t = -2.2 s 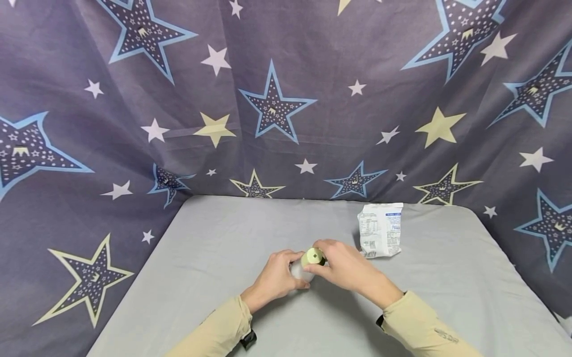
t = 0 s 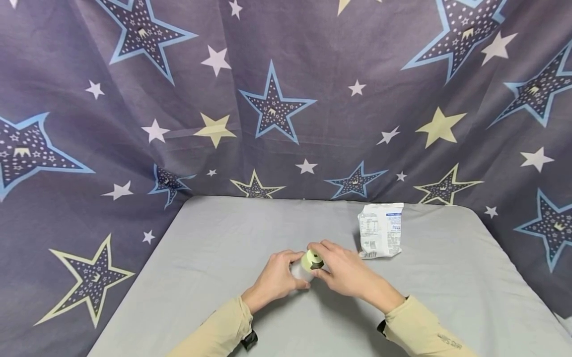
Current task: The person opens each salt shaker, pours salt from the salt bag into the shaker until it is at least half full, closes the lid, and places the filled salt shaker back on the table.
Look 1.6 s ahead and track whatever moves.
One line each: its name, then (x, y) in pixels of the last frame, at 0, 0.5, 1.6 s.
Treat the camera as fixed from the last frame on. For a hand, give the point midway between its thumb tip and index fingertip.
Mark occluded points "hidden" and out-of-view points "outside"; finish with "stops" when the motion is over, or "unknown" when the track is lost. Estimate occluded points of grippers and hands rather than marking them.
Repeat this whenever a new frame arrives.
right hand: (303, 259) (327, 263) (353, 281)

